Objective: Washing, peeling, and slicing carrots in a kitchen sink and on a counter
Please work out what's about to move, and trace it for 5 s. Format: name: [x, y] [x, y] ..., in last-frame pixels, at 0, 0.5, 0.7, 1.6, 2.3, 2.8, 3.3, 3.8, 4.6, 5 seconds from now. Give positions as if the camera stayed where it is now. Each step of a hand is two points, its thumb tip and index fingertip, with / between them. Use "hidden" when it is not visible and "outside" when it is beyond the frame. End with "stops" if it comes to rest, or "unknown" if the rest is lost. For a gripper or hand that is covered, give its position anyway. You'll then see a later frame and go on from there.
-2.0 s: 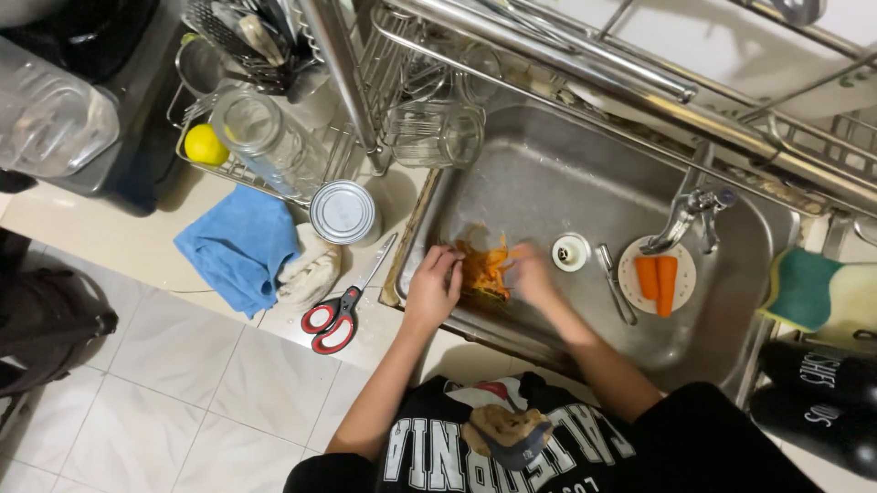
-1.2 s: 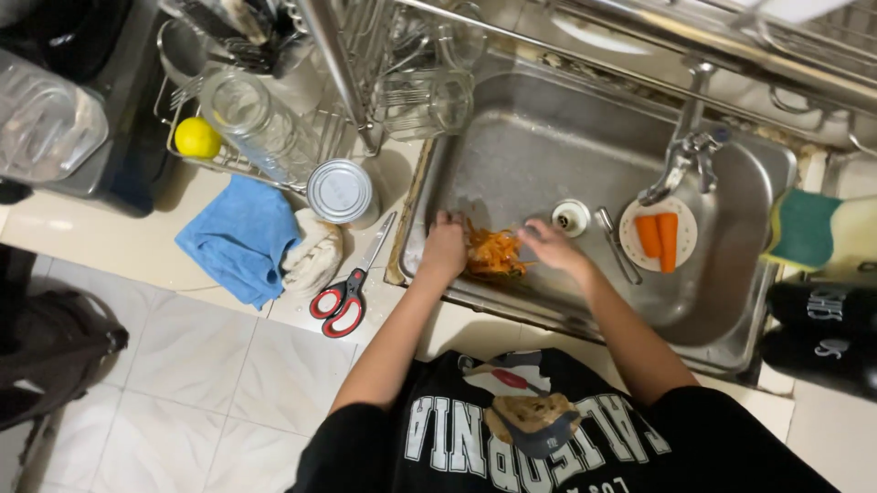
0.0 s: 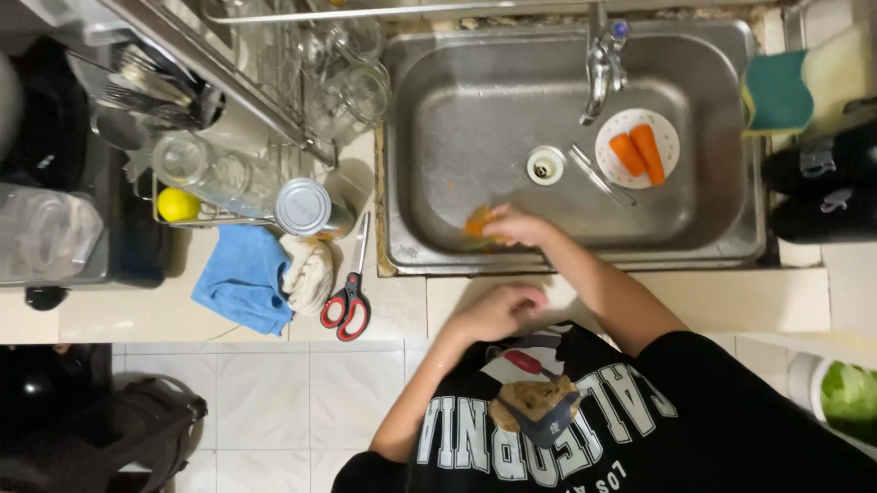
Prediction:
bunch of carrot peels: [484, 226] [630, 193] [661, 222] [654, 333] hidden hidden hidden hidden hidden hidden
brown cabinet door: hidden hidden [651, 374] [629, 381] [616, 380] [580, 377] [545, 381] [547, 368] [573, 352] [586, 347]
left hand: [534, 309]/[550, 305] [649, 390]/[644, 380] [646, 369]/[649, 348] [678, 458]/[668, 433] [660, 456]/[655, 423] [627, 433]/[631, 406] [593, 410]/[592, 396] [594, 395]/[588, 390] [589, 409]/[587, 403] [606, 403]/[607, 369]
right hand: [483, 232]/[485, 219] [628, 187]/[628, 194] [664, 215]/[653, 215] [657, 323]/[654, 329] [600, 308]/[595, 306] [602, 414]/[584, 415] [436, 197]/[434, 194] [464, 220]/[467, 212] [600, 341]/[596, 322] [643, 263]/[645, 256]

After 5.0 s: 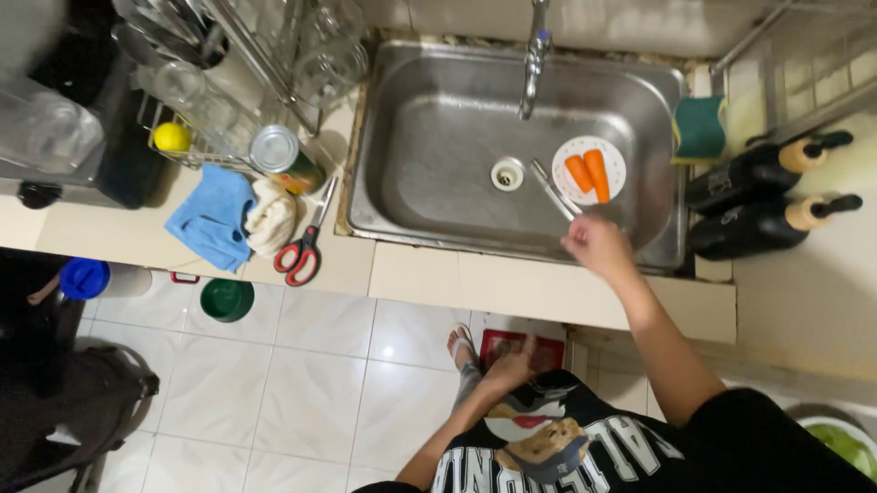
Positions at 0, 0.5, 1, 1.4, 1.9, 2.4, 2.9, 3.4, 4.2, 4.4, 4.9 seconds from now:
brown cabinet door: [532, 334] [557, 344] hidden hidden hidden hidden hidden hidden hidden hidden hidden
metal vegetable peeler: [554, 189] [553, 206] [544, 181] [535, 158] [518, 185] [526, 202] outside outside outside outside hidden
faucet knob with blue cap: [541, 38] [569, 49] [593, 60] [556, 42] stops
left hand: [537, 371]/[541, 344] [584, 77]/[583, 31] [612, 82]/[594, 46] [586, 101]/[572, 83] [527, 195]/[517, 183] [542, 212]/[527, 199] outside outside outside outside outside
right hand: [566, 247]/[568, 242] [559, 213]/[566, 209] [523, 158]/[524, 153] [529, 169]/[530, 156] [525, 193]/[525, 187] [529, 207]/[529, 198] [556, 220]/[552, 207] [577, 238]/[582, 231] [563, 242]/[561, 230] [571, 237]/[568, 228] [609, 219]/[610, 205]

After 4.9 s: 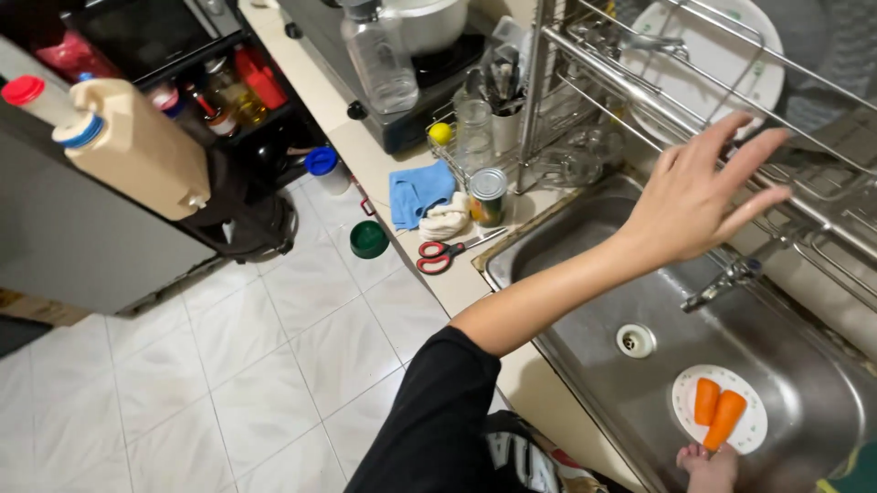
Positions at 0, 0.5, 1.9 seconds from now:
small white plate: [719, 409] [728, 399] [406, 328]
shorter peeled carrot: [706, 401] [709, 379] [406, 347]
longer peeled carrot: [724, 419] [725, 392] [408, 330]
left hand: [782, 197]/[780, 136] [613, 388]/[616, 358] [380, 361]/[367, 338]
right hand: [695, 453]/[707, 443] [716, 427]/[728, 423] [456, 324]/[458, 314]

